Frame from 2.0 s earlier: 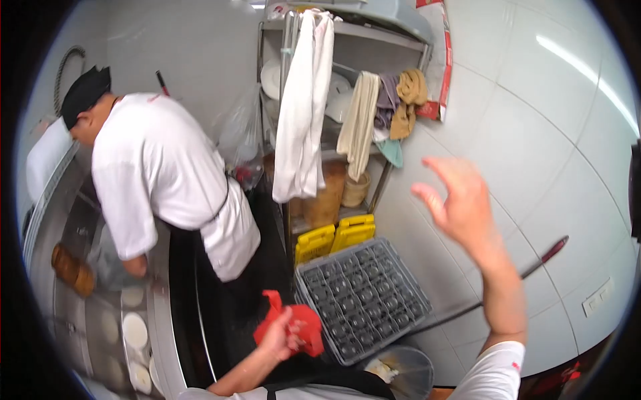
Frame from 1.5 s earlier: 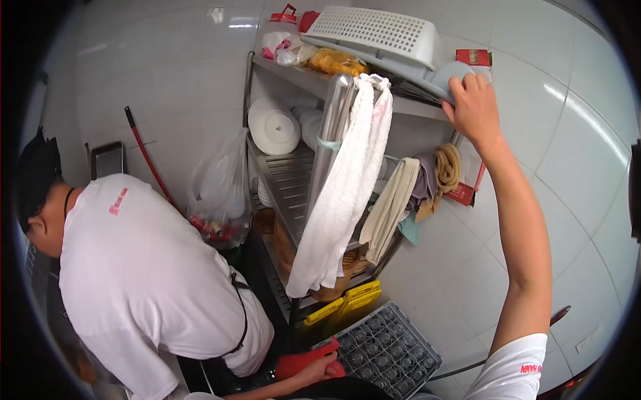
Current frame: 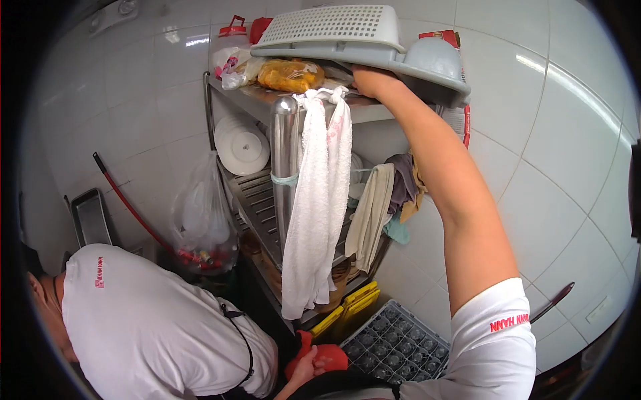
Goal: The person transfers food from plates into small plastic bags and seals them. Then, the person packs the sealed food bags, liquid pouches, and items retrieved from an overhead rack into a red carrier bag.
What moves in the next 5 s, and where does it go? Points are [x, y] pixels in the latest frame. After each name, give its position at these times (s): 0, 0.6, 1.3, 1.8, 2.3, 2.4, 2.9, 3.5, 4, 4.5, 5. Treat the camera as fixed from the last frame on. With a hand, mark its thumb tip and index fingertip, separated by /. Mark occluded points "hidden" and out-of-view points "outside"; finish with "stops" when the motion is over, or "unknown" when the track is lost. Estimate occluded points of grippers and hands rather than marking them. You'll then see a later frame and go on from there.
red carrier bag: [322, 358] [317, 363] [319, 362] [338, 366] [363, 371] [374, 370] [393, 372] [393, 371] [399, 367] stops
clear bag of yellow food pieces: [339, 73] [343, 75] [344, 83] [424, 182] [487, 296] [494, 313] [418, 391] [410, 399] [408, 395] [374, 360] [369, 369]
large grey plastic tray: [371, 60] [375, 60] [389, 63] [418, 92] stops
right hand: [356, 78]/[356, 68] [355, 69]/[354, 70] [368, 89]/[375, 88] unknown

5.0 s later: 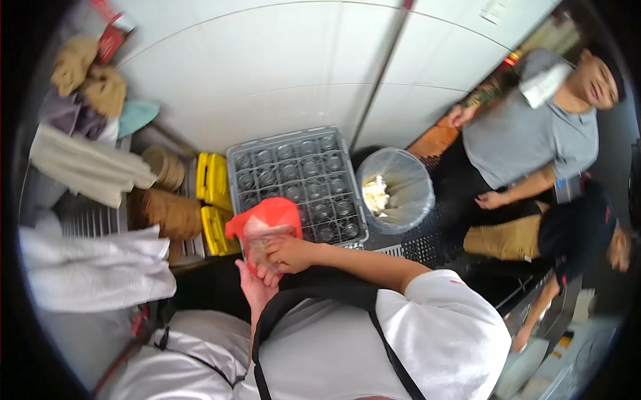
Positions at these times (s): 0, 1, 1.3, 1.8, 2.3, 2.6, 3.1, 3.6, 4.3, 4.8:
red carrier bag: [268, 225] [262, 239] [268, 234] [267, 232] [252, 214] [259, 212] [261, 225] [283, 224] [274, 239] [266, 232]
clear bag of yellow food pieces: [262, 248] [245, 246] [253, 248] [256, 241] [253, 239] [251, 238] [248, 236] hidden hidden hidden
clear bag of pale food: hidden hidden hidden hidden hidden hidden hidden [236, 242] [270, 246] [270, 232]
left hand: [236, 260]/[255, 250] [191, 233]/[215, 240] [234, 237]/[241, 241] unknown
right hand: [282, 267]/[275, 264] [290, 206]/[288, 210] [304, 211]/[300, 213] [303, 195]/[298, 198] [286, 201]/[291, 187] [291, 197]/[297, 191] [289, 188]/[287, 191] [299, 201]/[294, 201] [294, 201]/[288, 204] [303, 193]/[298, 196]

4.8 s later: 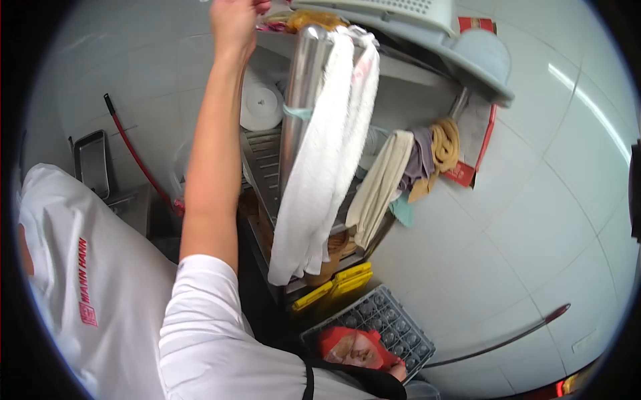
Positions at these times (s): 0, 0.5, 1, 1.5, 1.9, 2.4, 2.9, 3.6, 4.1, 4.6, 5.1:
red carrier bag: [356, 349] [359, 342] [362, 338] [359, 341] [354, 350] [351, 353] [354, 351] [350, 350] [350, 355] [357, 354] [365, 354]
pouch of brownish liquid: hidden hidden [275, 9] [268, 2] [270, 4] [272, 6] [268, 3] outside outside [267, 223] [376, 359]
left hand: outside [290, 16]/[294, 7] [272, 2]/[267, 2] outside outside [259, 5]/[266, 1] outside outside outside [254, 187]/[270, 168] [364, 358]/[366, 355]
right hand: [402, 361]/[400, 359] [400, 361]/[397, 357] [402, 354]/[399, 351] [399, 358]/[396, 356] [396, 362]/[395, 358] [391, 367]/[390, 366] [393, 363]/[391, 360] [392, 360]/[391, 358] [393, 360]/[390, 359] [392, 359]/[392, 360] [397, 363]/[394, 361]

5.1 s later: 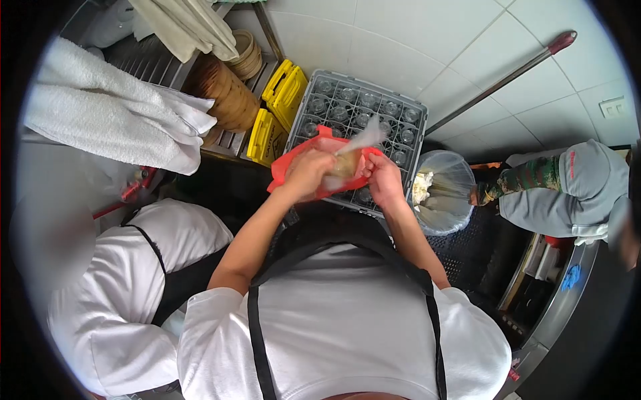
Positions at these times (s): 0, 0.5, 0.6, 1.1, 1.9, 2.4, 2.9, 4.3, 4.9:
red carrier bag: [325, 165] [331, 168] [336, 164] [337, 167] [344, 171] [319, 173] [317, 163] [310, 155] [316, 156]
pouch of brownish liquid: [346, 162] [342, 158] [343, 157] [342, 160] [348, 165] [319, 171] [315, 165] [308, 150] [318, 147]
left hand: [331, 169]/[331, 164] [324, 179]/[321, 171] [320, 174]/[318, 169] [310, 164]/[311, 162] [324, 165]/[325, 163] [262, 137]/[262, 113] unknown
right hand: [371, 154]/[366, 153] [375, 150]/[372, 155] [375, 149]/[374, 153] [372, 148]/[370, 152] [375, 152]/[368, 150] [376, 154]/[372, 159] [374, 139]/[367, 149] [365, 124]/[360, 135] [363, 122]/[362, 133]

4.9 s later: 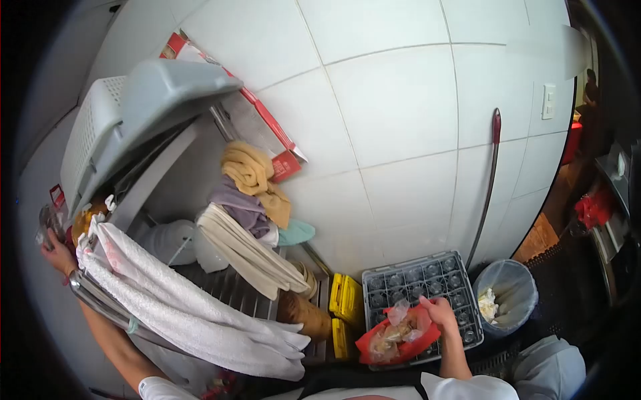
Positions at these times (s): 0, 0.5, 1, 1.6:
red carrier bag: [399, 336] [405, 331] [412, 329] [416, 328]
clear bag of dark food: [48, 224] [302, 321] [418, 318] [418, 322]
left hand: [49, 229]/[45, 238] [315, 326]/[295, 297] [382, 351]/[359, 344] [391, 353]/[387, 351]
right hand: [420, 299]/[423, 305] [431, 295]/[429, 298] [433, 297]/[433, 296] [443, 305]/[442, 305]

